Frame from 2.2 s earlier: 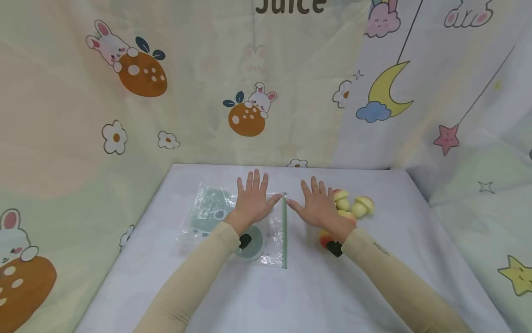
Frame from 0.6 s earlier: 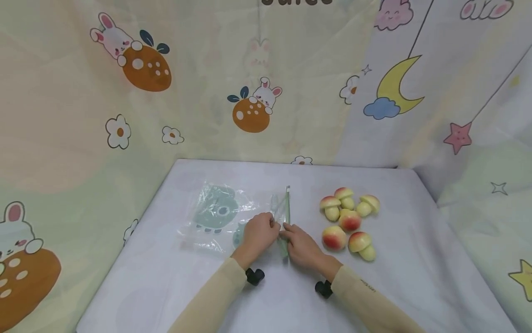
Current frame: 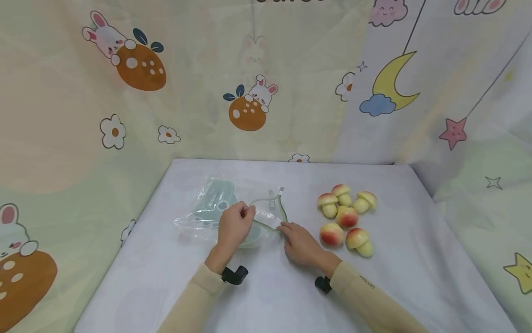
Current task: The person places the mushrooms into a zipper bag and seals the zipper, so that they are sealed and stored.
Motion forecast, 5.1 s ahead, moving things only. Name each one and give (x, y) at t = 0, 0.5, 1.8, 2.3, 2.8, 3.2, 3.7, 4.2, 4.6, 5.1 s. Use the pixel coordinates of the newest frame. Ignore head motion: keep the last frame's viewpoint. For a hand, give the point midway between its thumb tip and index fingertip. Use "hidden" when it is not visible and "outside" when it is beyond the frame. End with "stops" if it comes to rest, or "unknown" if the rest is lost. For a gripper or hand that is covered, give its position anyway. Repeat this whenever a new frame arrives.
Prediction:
red-capped yellow toy mushroom: (332, 235) (332, 235) (310, 232) (309, 230) (293, 215) (286, 215) (282, 219) (277, 217) (269, 212) (269, 212)
left hand: (252, 214) (261, 215) (279, 229) (277, 233) (277, 226) (272, 220) (271, 215) (268, 214) (265, 213) (262, 209)
right hand: (283, 237) (289, 227) (311, 229) (310, 229) (295, 214) (288, 213) (284, 219) (275, 218) (290, 217) (335, 214)

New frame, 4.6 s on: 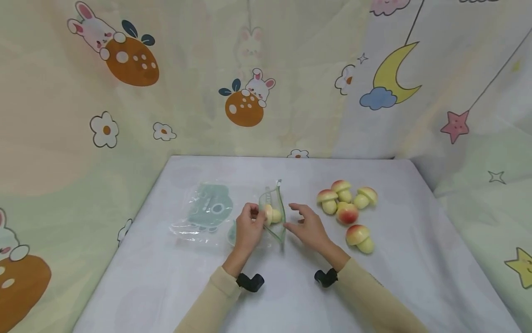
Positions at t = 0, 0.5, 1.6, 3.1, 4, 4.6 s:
red-capped yellow toy mushroom: (360, 238) hidden (348, 239) (284, 223) (274, 226) (276, 228)
right hand: (289, 216) (335, 211) (352, 239) (288, 223) (274, 226) (294, 219)

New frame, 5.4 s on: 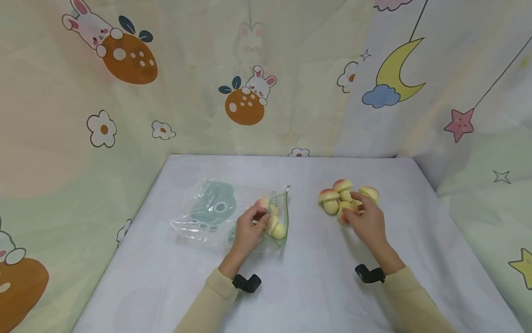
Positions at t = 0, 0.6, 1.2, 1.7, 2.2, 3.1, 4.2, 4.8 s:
red-capped yellow toy mushroom: (347, 213) (348, 213) (345, 219) (333, 221) (311, 224) (289, 226) (275, 224) (272, 225)
right hand: (350, 203) (352, 212) (350, 217) (335, 222) (314, 227) (292, 228) (276, 225) (298, 212)

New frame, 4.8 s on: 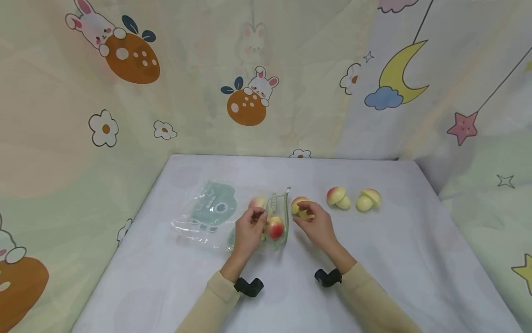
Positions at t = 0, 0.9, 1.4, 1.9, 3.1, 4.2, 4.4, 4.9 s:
red-capped yellow toy mushroom: (301, 207) (300, 208) (300, 217) (289, 225) (276, 226) (273, 232) stops
right hand: (299, 214) (307, 209) (306, 218) (294, 226) (278, 227) (337, 187) (339, 188) (337, 197)

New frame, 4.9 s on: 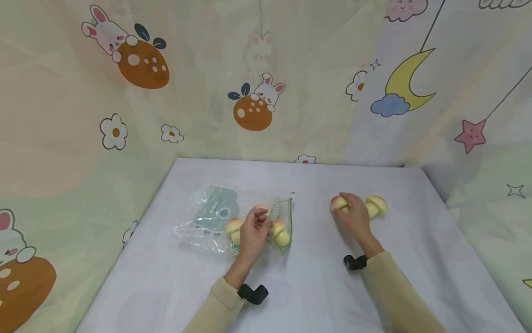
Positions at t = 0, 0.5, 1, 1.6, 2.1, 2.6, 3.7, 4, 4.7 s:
red-capped yellow toy mushroom: (340, 204) (336, 208) (316, 216) (295, 228) (288, 225) (285, 223) stops
right hand: (342, 203) (341, 207) (319, 216) (298, 228) (290, 225) (284, 224) (364, 193) (379, 195) (376, 202)

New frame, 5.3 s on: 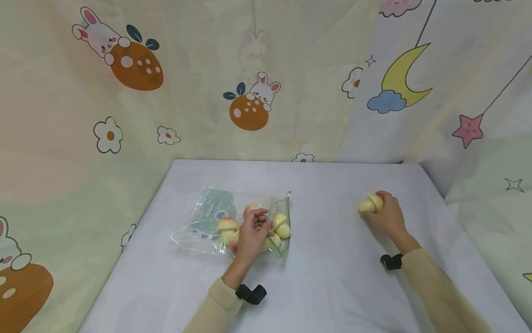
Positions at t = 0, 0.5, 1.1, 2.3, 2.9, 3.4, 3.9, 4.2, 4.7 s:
red-capped yellow toy mushroom: (371, 203) (367, 202) (321, 221) (285, 228) (281, 228) (280, 234) stops
left hand: (271, 218) (271, 217) (270, 218) (278, 221) (280, 226) (283, 231) (286, 233) (289, 239) (280, 197)
right hand: (374, 204) (369, 202) (322, 221) (284, 230) (281, 229) (293, 223) (288, 226) (299, 205) (292, 197)

